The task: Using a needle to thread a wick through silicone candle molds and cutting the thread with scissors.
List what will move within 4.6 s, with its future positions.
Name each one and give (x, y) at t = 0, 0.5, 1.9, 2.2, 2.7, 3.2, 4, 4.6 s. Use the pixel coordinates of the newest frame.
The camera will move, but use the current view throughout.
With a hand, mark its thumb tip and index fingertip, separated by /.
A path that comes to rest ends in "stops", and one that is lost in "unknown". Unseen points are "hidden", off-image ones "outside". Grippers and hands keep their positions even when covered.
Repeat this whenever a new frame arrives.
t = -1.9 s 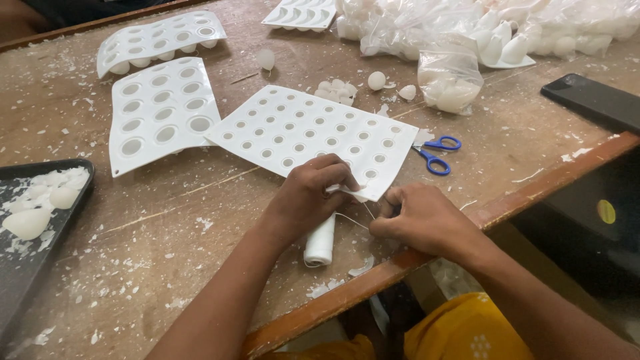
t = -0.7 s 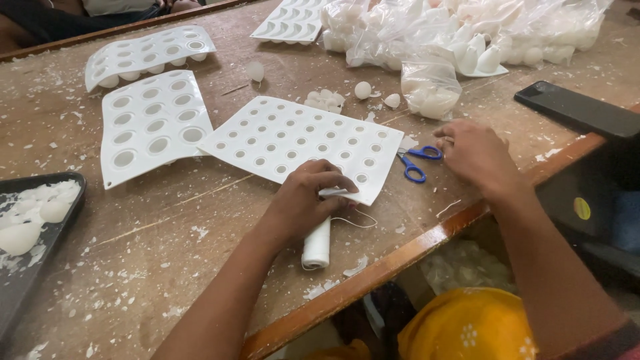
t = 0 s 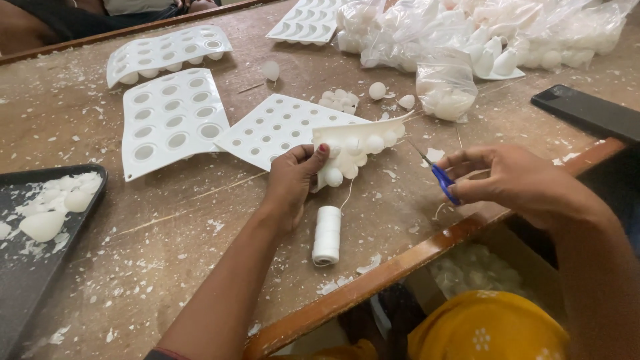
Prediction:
white silicone mold with small round cavities: (310, 138) (313, 137) (319, 135) (319, 135) (318, 135) (309, 120) (318, 131) (311, 134)
blue-handled scissors: (437, 173) (361, 206) (368, 187) (372, 184) (373, 187) (433, 148) (404, 161) (402, 175)
left hand: (324, 146)/(330, 154) (333, 151)/(335, 155) (339, 156)/(341, 160) (339, 154)/(342, 160) (338, 154)/(341, 158) (309, 129)/(303, 126) (318, 140)/(309, 142) (326, 146)/(316, 145)
right hand: (442, 195)/(441, 179) (365, 200)/(343, 217) (361, 194)/(347, 206) (360, 195)/(350, 207) (365, 195)/(359, 202) (422, 164)/(439, 146) (407, 171)/(402, 167) (452, 145)/(464, 143)

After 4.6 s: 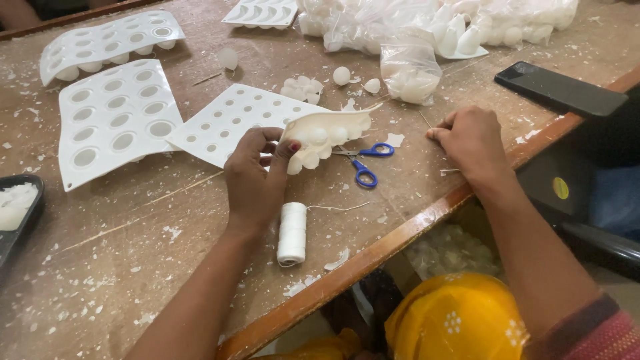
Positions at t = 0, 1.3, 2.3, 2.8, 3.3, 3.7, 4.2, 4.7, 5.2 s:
white silicone mold with small round cavities: (272, 126) (284, 136) stops
left hand: (295, 139)/(284, 138) (354, 173)/(351, 176) (325, 149)/(332, 152) (324, 147)/(331, 150) (326, 149)/(331, 151) (329, 151)/(333, 153) (335, 171)/(336, 170) (324, 157)/(326, 162) (325, 156)/(327, 160)
right hand: (429, 131)/(441, 129) (378, 144)/(372, 132) (356, 162)/(351, 161) (353, 162)/(343, 165) (361, 161)/(353, 162) (356, 161)/(350, 160) (349, 174)/(346, 171) (346, 165)/(342, 159) (341, 167)/(339, 165)

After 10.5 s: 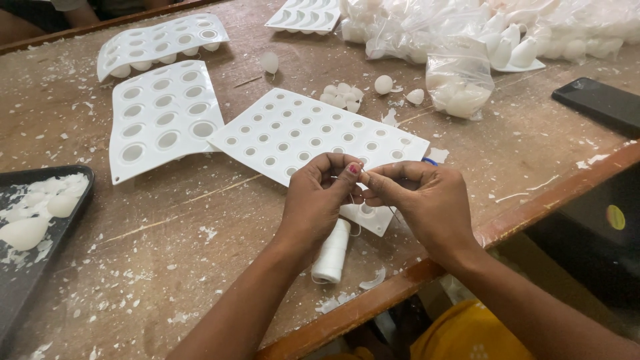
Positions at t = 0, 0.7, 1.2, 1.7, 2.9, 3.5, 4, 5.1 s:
long metal needle: (380, 194) hidden hidden hidden hidden hidden hidden (359, 169)
left hand: (358, 166)/(360, 167) (338, 160)/(339, 159) (344, 179)/(340, 175) (345, 179)/(338, 179) (352, 194)/(350, 193) (347, 192)/(347, 193) (345, 190)/(346, 186) (340, 171)/(345, 177)
right hand: (370, 179)/(369, 176) (366, 186)/(365, 182) (363, 192)/(365, 187) (362, 194)/(362, 191) (366, 188)/(368, 183) (366, 191)/(367, 186) (365, 191)/(365, 186) (372, 181)/(375, 175)

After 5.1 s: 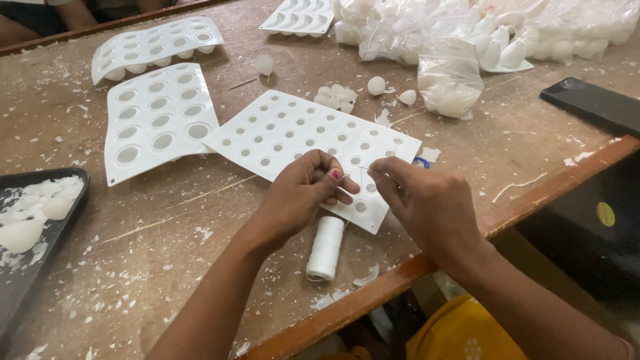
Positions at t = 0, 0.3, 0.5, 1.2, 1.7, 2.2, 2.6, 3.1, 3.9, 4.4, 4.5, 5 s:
long metal needle: (358, 167) (375, 172) (374, 173) (388, 149) (408, 130) (413, 132) (415, 131) (419, 130) (410, 144) (394, 155) (392, 154) (347, 194)
left hand: (340, 170)/(344, 175) (357, 181)/(360, 188) (366, 189)/(364, 196) (363, 183)/(357, 188) (366, 194)/(360, 187) (368, 209)/(361, 206) (373, 219)/(365, 214) (371, 222)/(365, 218) (355, 206)/(346, 197) (340, 197)/(343, 185) (340, 178)/(340, 172) (322, 154)/(324, 155)
right hand: (371, 179)/(373, 173) (382, 169)/(378, 156) (387, 166)/(379, 153) (380, 169)/(382, 140) (393, 160)/(399, 131) (399, 155)/(407, 126) (404, 153)/(408, 127) (409, 148)/(413, 125) (408, 149)/(412, 127) (392, 170)/(387, 145) (393, 175)/(386, 149) (358, 225)/(345, 210)

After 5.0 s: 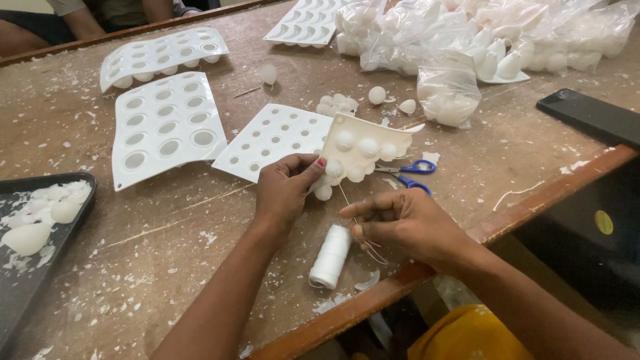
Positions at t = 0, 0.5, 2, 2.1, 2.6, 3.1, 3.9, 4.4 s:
white silicone mold with small round cavities: (312, 146) (312, 148) (312, 157) (311, 157) (316, 159) (317, 159) stops
long metal needle: (347, 201) (349, 202) (355, 167) (355, 169) (374, 154) (405, 131) (410, 128) (410, 128)
left hand: (322, 161)/(324, 162) (322, 162)/(325, 161) (350, 192)/(358, 180) (347, 191)/(356, 179) (352, 199)/(360, 188) (349, 198)/(357, 190) stops
right hand: (358, 232)/(345, 216) (361, 231)/(347, 216) (378, 160)/(377, 162) (369, 175)/(366, 175) (376, 138)/(370, 146) (425, 132)/(419, 130) (371, 227)/(383, 229) (376, 235)/(384, 233)

